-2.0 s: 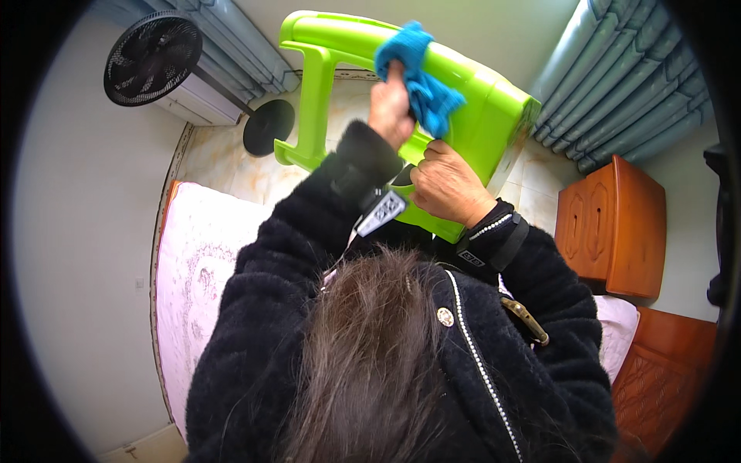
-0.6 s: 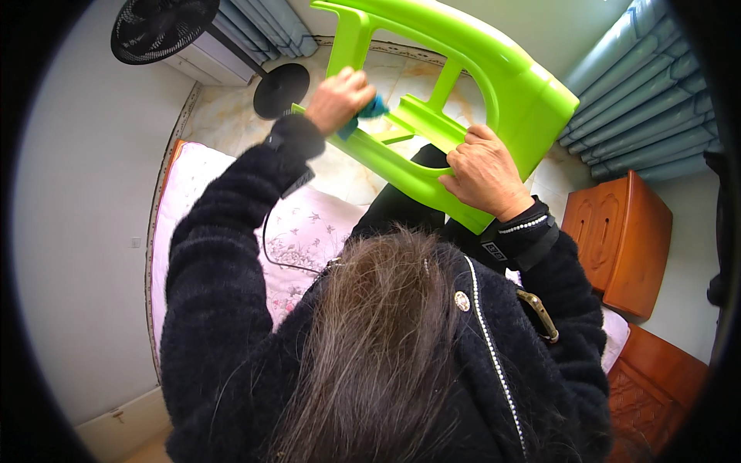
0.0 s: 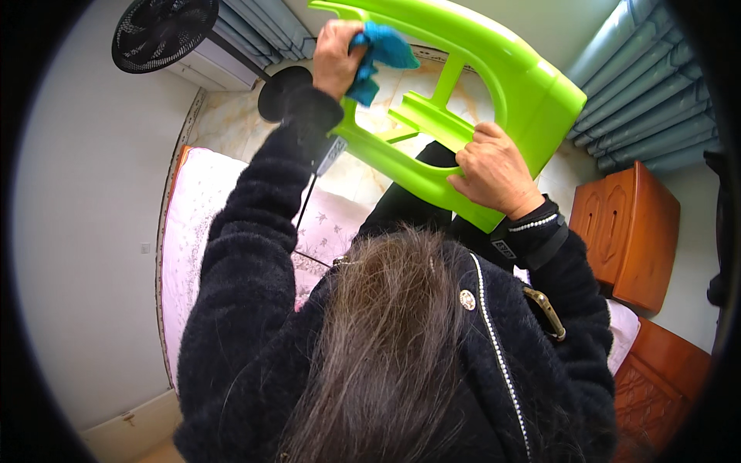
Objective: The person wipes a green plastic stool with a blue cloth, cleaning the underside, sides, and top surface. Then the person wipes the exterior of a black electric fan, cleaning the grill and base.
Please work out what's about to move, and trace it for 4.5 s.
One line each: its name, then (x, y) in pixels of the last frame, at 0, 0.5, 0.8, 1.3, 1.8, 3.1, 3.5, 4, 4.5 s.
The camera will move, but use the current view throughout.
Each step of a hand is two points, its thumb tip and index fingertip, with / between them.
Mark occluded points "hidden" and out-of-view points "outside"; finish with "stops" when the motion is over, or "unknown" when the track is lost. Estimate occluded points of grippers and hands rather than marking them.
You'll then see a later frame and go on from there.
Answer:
green plastic stool: (467, 98) (464, 101) (470, 101) (481, 106) (491, 103) (481, 73) (487, 89) stops
blue cloth: (377, 56) (370, 35) (368, 109) (399, 45) (419, 54) (475, 117) (377, 65) (446, 124) (456, 150)
left hand: (362, 44)/(362, 31) (347, 27)/(344, 10) (354, 100)/(355, 75) (377, 29)/(389, 15) (419, 39)/(441, 26) (499, 110)/(519, 94) (372, 49)/(380, 45) (445, 88)/(470, 93) (464, 115)/(475, 117)
right hand: (459, 174)/(472, 171) (459, 176)/(476, 165) (480, 140)/(500, 133) (499, 127)/(517, 128) (514, 118)/(523, 128) (544, 120)/(552, 133) (536, 116)/(545, 126) (530, 114)/(541, 118) (526, 112)/(536, 111)

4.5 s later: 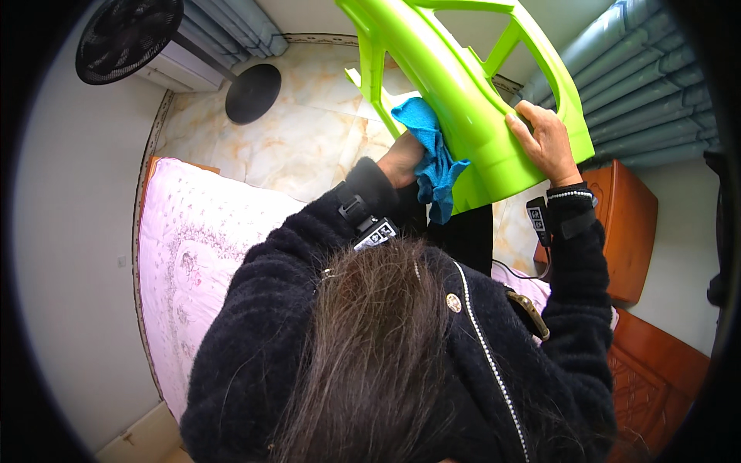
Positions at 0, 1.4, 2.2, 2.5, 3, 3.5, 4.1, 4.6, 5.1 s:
green plastic stool: (465, 98) (464, 88) (465, 87) (465, 86) (469, 108) (472, 130) (465, 143) (458, 146) (473, 141)
blue cloth: (432, 156) (431, 154) (431, 157) (436, 162) (425, 120) (419, 107) (410, 121) (399, 120) (440, 95)
left hand: (441, 120)/(453, 121) (439, 122)/(451, 126) (440, 124)/(452, 126) (446, 125)/(462, 127) (414, 68)/(435, 82) (426, 76)/(437, 80) (424, 106)/(432, 109) (391, 107)/(396, 108) (431, 100)/(436, 94)
right hand: (507, 117)/(517, 115) (505, 117)/(516, 115) (505, 116)/(518, 115) (506, 111)/(514, 106) (573, 114)/(572, 108) (530, 145)/(529, 141) (509, 157)/(518, 146) (497, 168)/(510, 150) (507, 164)/(523, 146)

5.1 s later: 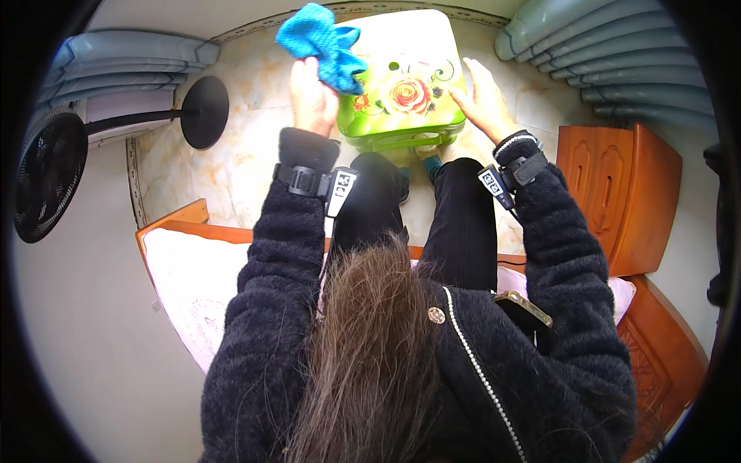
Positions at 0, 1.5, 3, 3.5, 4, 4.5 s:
blue cloth: (322, 46) (376, 60) (359, 44) (425, 65) (402, 77) (418, 18)
left hand: (311, 58)/(317, 47) (340, 88)/(317, 77) (347, 85)/(329, 75) (340, 84)/(335, 75) (337, 85)/(331, 75) (334, 89)/(328, 78)
right hand: (451, 91)/(467, 60) (345, 104)/(331, 80) (346, 51)/(335, 27) (427, 86)/(439, 52) (370, 109)/(365, 76) (408, 11)/outside

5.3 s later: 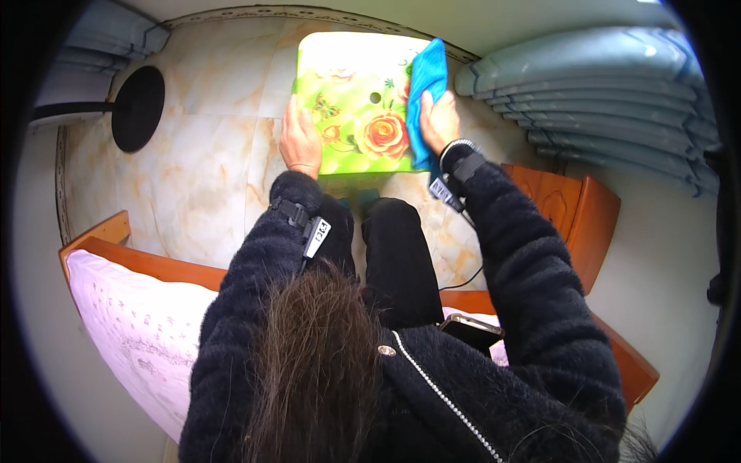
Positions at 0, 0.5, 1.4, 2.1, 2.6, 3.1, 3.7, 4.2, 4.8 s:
blue cloth: (425, 98) (377, 52) (338, 121) (333, 128) (324, 143) (358, 152) (344, 153) (400, 93) (485, 219)
left hand: (304, 111)/(293, 97) (313, 115)/(298, 100) (333, 124)/(305, 92) (311, 116)/(291, 106) (296, 126)/(286, 130) (337, 140)/(351, 136) (347, 147)/(362, 147) (334, 173)/(315, 136) (305, 317)/(304, 292)
right hand: (422, 94)/(440, 99) (362, 28)/(376, 39) (352, 108)/(344, 77) (390, 119)/(387, 93) (386, 117)/(385, 91) (391, 110)/(386, 86) (374, 176)/(359, 150) (417, 99)/(438, 81) (511, 229)/(505, 217)

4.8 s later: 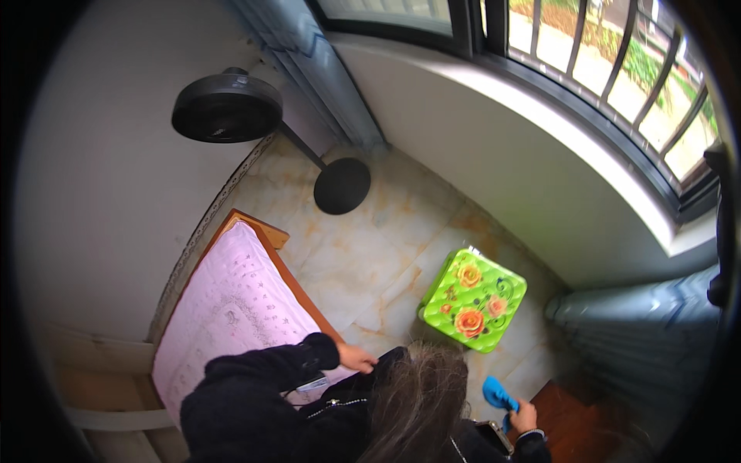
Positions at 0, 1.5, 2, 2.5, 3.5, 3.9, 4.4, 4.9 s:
blue cloth: (499, 396) (487, 318) (259, 157) (174, 122) (174, 104) (182, 115) (179, 107) (172, 104)
left hand: (370, 374)/(377, 366) (189, 275)/(193, 272) (143, 182)/(150, 171) (187, 128)/(169, 103) (175, 105)/(171, 94) (180, 119)/(180, 109) (176, 116)/(175, 111) (175, 110)/(173, 104)
right hand: (511, 410)/(512, 401) (506, 350)/(514, 333) (241, 136)/(277, 132) (157, 110)/(169, 121) (198, 110)/(196, 83) stops

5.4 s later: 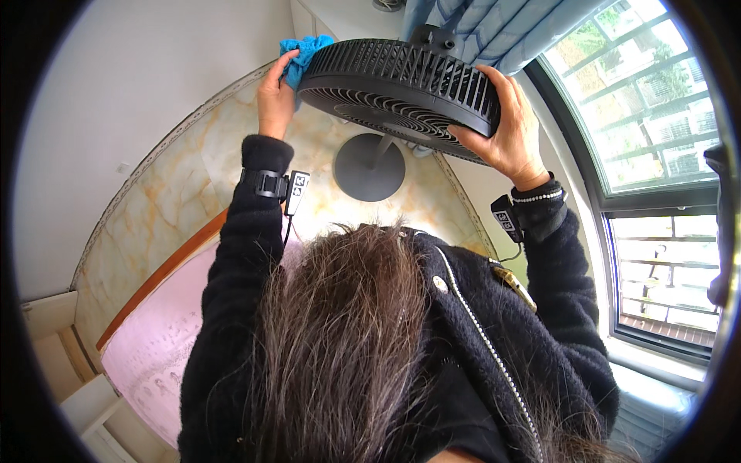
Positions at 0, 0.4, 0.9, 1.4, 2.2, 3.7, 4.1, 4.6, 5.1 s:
blue cloth: (302, 56) (409, 35) (325, 50) (481, 76) (498, 108) (476, 90) (501, 134) (508, 114) (475, 115)
left hand: (287, 75)/(299, 50) (406, 69)/(446, 64) (295, 61)/(323, 34) (466, 112)/(507, 107) (471, 92)/(485, 60) (408, 69)/(420, 47) (397, 68)/(415, 47) (391, 71)/(408, 49) (393, 80)/(408, 56)
right hand: (457, 125)/(480, 66) (456, 122)/(485, 69) (451, 126)/(479, 69) (444, 120)/(476, 70) (454, 149)/(554, 75) (475, 120)/(491, 92) (504, 140)/(508, 125) (511, 109)/(496, 96) (490, 116)/(469, 116)

